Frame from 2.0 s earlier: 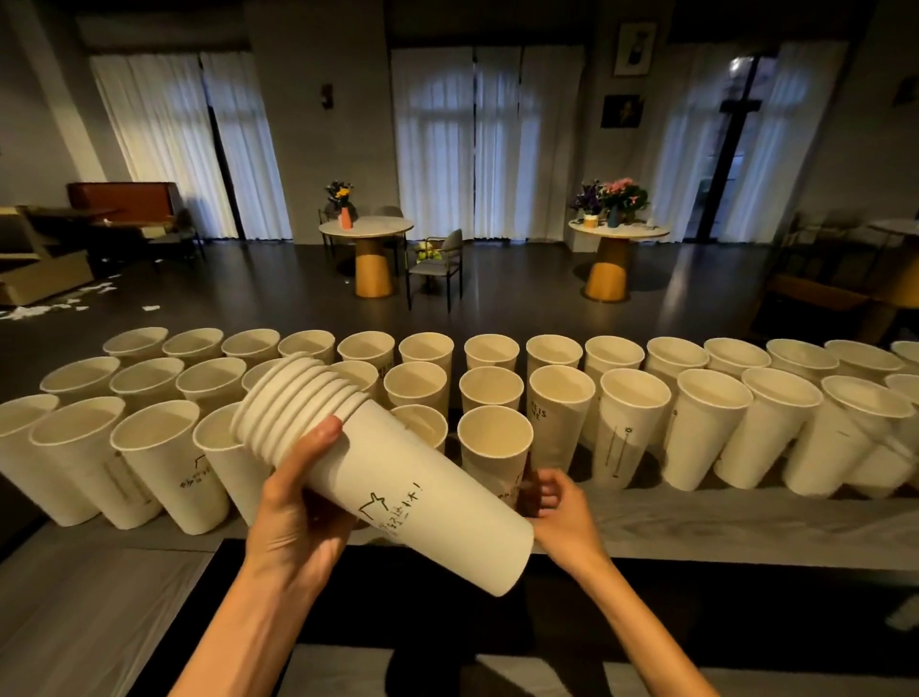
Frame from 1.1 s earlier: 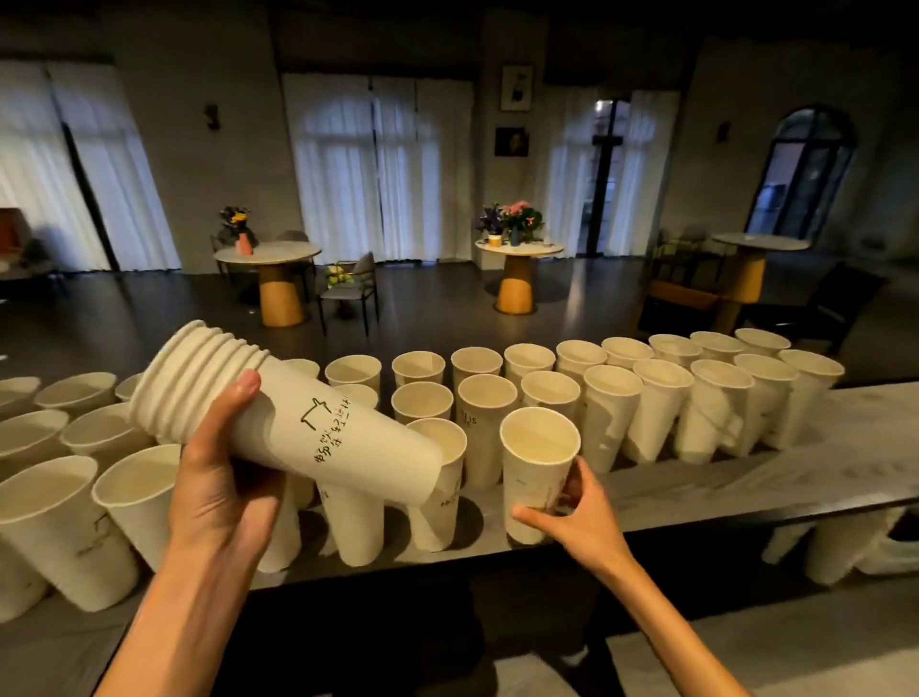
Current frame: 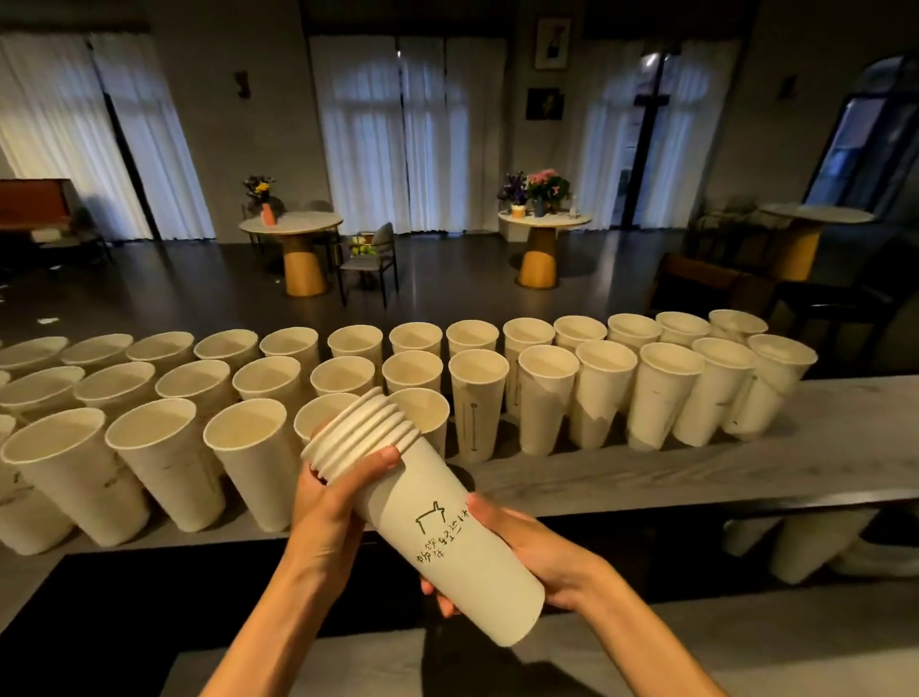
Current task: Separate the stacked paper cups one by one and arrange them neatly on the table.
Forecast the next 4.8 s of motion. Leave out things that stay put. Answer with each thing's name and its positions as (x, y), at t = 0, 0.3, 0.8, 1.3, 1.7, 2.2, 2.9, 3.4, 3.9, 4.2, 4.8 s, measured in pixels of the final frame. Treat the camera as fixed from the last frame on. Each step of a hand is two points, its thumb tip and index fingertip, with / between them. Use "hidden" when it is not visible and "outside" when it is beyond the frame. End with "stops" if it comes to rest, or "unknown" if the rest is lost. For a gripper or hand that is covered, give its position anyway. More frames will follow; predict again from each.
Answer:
white paper cup: (474, 568) (482, 508) (505, 443) (499, 450) stops
white paper cup with dog drawing: hidden hidden hidden (591, 501) (590, 456) (577, 436) (570, 440) stops
white paper cup: hidden hidden hidden hidden hidden hidden (713, 476) (650, 436) stops
white paper cup with green lettering: hidden hidden hidden hidden hidden hidden hidden hidden (766, 455) (816, 438) (699, 447)
white paper cup (stack top): (409, 496) (357, 464) (379, 455) (533, 455) (537, 387) (476, 369) (673, 424) (595, 330) (752, 399) (792, 373) (764, 315)
left hand: (395, 458)/(372, 411) (356, 439)/(285, 397) (325, 425)/(270, 414) (533, 411)/(462, 385) (583, 391)/(498, 339) (457, 324)/(384, 317) (681, 372)/(624, 341) (585, 281)/(524, 282) (772, 362)/(706, 332) (836, 364)/(758, 320) (809, 271)/(711, 255)
right hand: (457, 501)/(420, 531) (474, 559)/(491, 475) (487, 477)/(513, 425) (563, 439)/(507, 499) (599, 495)/(574, 426) (553, 477)/(564, 420) (697, 428)/(622, 465) (632, 475)/(648, 429) (747, 411)/(691, 433) (798, 459)/(746, 418) (703, 483)/(687, 427)

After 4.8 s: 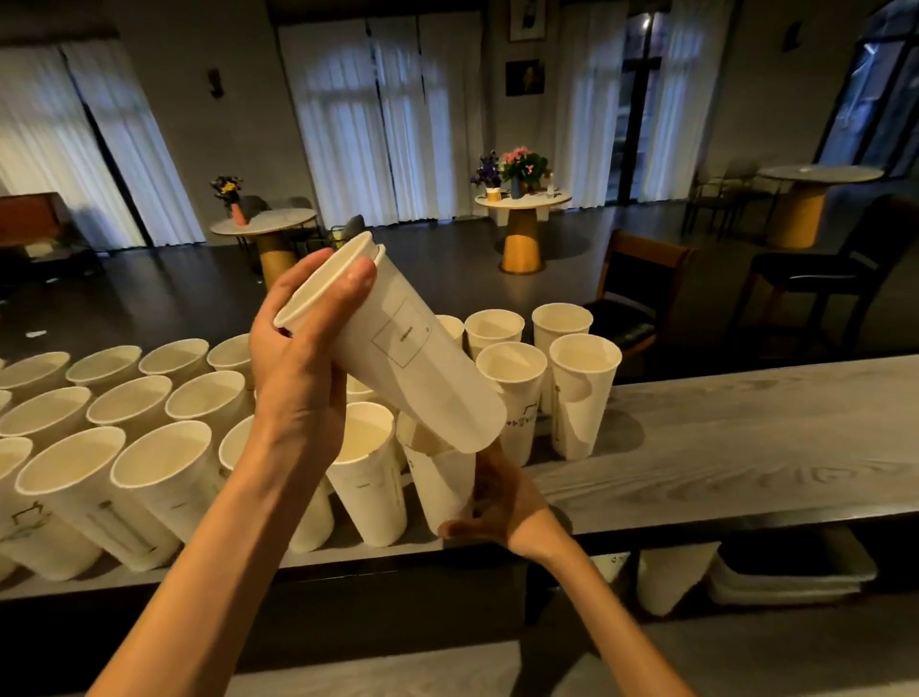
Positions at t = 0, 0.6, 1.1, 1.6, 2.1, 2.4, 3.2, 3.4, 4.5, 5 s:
white paper cup with green lettering: (431, 366) (591, 442) (645, 443) (629, 443) (624, 443) (622, 446) (614, 450) (611, 449) (612, 449) (617, 457)
white paper cup (stack top): (381, 331) (557, 327) (557, 419) (549, 440) (540, 447) (540, 448) (534, 453) (537, 455) (533, 460) (537, 467)
left hand: (357, 274)/(338, 251) (593, 293)/(548, 258) (617, 406)/(530, 347) (599, 438)/(524, 384) (574, 510)/(534, 461) (567, 520)/(536, 479) (570, 522)/(533, 479) (570, 523)/(530, 484) (565, 533)/(518, 494) (560, 554)/(514, 511)
right hand: (440, 527)/(455, 452) (606, 483)/(598, 411) (617, 481)/(647, 427) (603, 487)/(634, 429) (595, 513)/(618, 465) (589, 521)/(619, 475) (591, 531)/(615, 483) (593, 529)/(615, 481) (594, 529)/(615, 482) (607, 553)/(624, 482)

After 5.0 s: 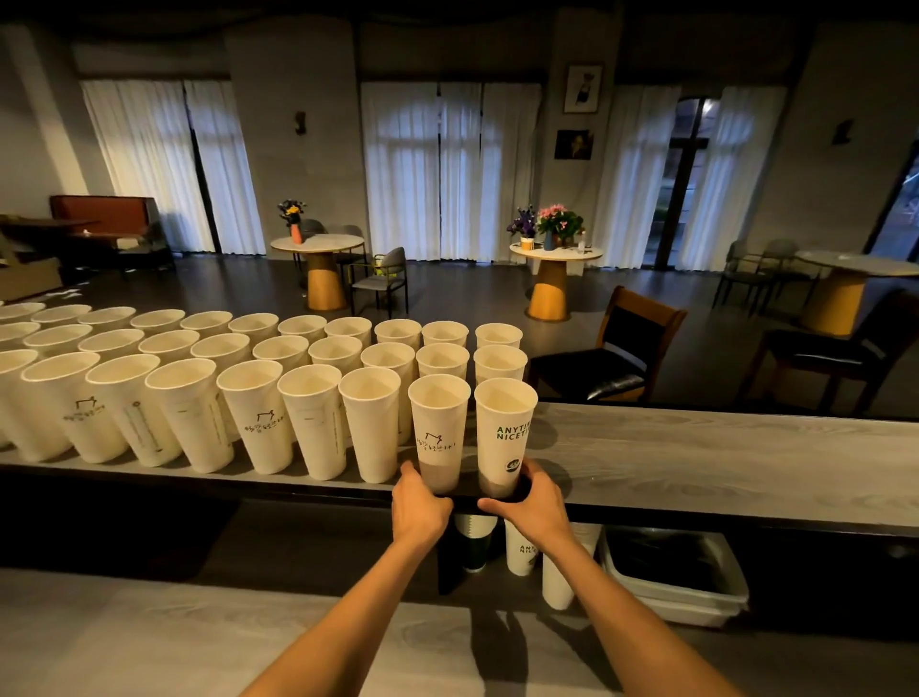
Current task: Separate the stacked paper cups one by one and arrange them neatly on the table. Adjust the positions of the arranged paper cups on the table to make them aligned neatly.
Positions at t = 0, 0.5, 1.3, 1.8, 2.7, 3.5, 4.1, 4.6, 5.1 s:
white paper cup (stack top): (438, 431) (437, 437) (437, 437) (435, 442) (430, 442) (426, 432) (411, 432) stops
left hand: (448, 504)/(422, 469) (381, 504)/(370, 485) (463, 356)/(457, 339) (461, 433)/(480, 375) (440, 426)/(468, 374) (435, 402)/(447, 335) (335, 327)/(338, 312) (314, 365)/(310, 364) (318, 357)/(329, 343)
right hand: (479, 505)/(512, 462) (543, 504)/(551, 488) (540, 355)/(539, 359) (561, 377)/(537, 398) (544, 419)/(512, 430) (533, 427)/(512, 438) (572, 380)/(571, 376) (371, 357)/(371, 357) (367, 356)/(369, 347)

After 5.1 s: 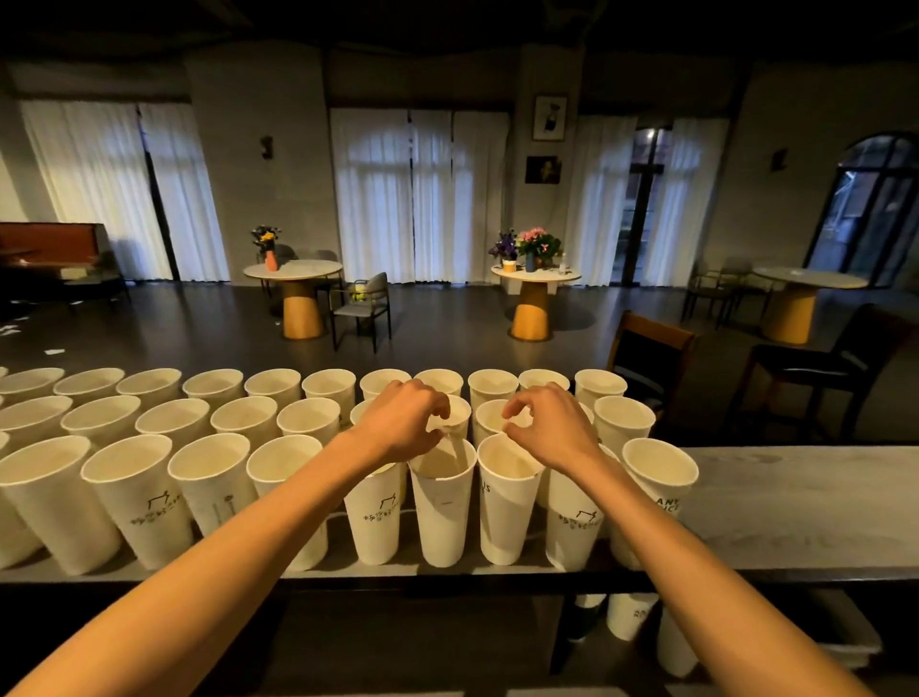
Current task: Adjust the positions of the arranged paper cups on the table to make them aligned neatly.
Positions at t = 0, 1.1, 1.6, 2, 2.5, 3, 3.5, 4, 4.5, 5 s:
white paper cup: (287, 474) (287, 474) (287, 474) (287, 474) (287, 474) (287, 474) (287, 474) (287, 474) (287, 474) (286, 496)
white paper cup with dog drawing: (375, 510) (375, 510) (375, 510) (375, 510) (375, 510) (375, 510) (375, 510) (375, 510) (375, 510) (364, 494)
white paper cup: (442, 500) (443, 507) (435, 506) (436, 506) (435, 505) (423, 513) (405, 538) (437, 500) stops
left hand: (443, 427)/(451, 409) (447, 436)/(454, 434) (446, 439)/(450, 435) (445, 443)/(452, 435) (435, 419)/(443, 409) (322, 404)/(329, 401) (337, 479)/(340, 478) (346, 600)/(345, 596) (280, 582)/(262, 576) (315, 563)/(284, 532)
right hand: (504, 424)/(501, 412) (489, 432)/(489, 428) (489, 435)/(491, 430) (487, 434)/(489, 429) (479, 439)/(479, 435) (393, 424)/(392, 421) (359, 453)/(366, 447) (399, 564)/(459, 546) (403, 567)/(452, 557) (330, 557)/(382, 544)

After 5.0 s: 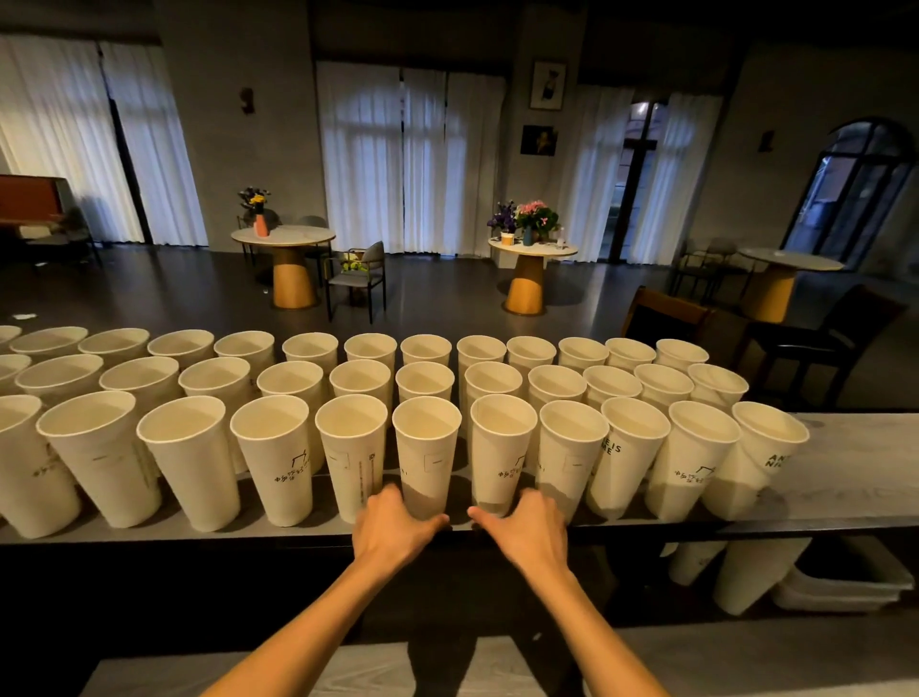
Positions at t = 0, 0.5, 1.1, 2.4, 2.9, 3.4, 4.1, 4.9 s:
left hand: (451, 518)/(407, 491) (444, 518)/(411, 490) (446, 527)/(412, 499) (208, 541)/(158, 524) (228, 521)/(195, 497) (216, 527)/(189, 504) (119, 532)/(81, 501) (49, 543)/(43, 539)
right hand: (472, 511)/(510, 499) (465, 506)/(497, 496) (468, 521)/(496, 501) (241, 568)/(259, 557) (265, 539)/(317, 509) (242, 560)/(277, 546) (145, 544)/(153, 553) (31, 543)/(48, 545)

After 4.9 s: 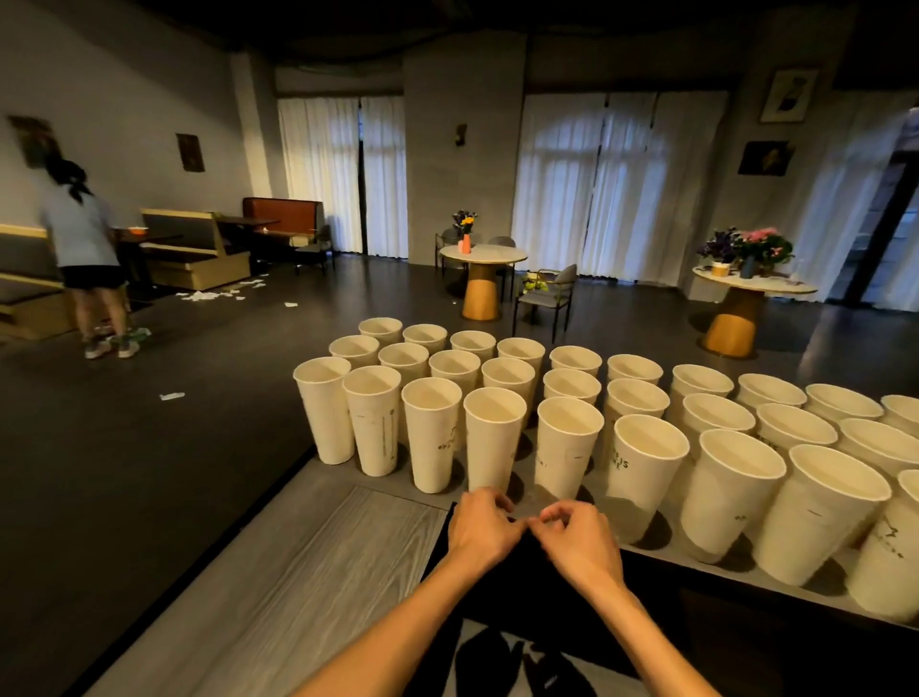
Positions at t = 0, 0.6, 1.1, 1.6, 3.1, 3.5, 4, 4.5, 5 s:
left hand: (532, 520)/(514, 514) (442, 495)/(410, 475) (453, 485)/(421, 460) (441, 504)/(417, 479) (377, 494)/(356, 481) (354, 457)/(300, 433) (357, 451)/(316, 429) (349, 459)/(316, 434) (348, 464)/(315, 440)
right hand: (529, 518)/(537, 523) (460, 489)/(489, 493) (454, 487)/(489, 481) (459, 495)/(486, 489) (468, 499)/(484, 514) (469, 502)/(486, 511) (469, 500)/(498, 497) (474, 501)/(493, 499) (466, 498)/(496, 491)

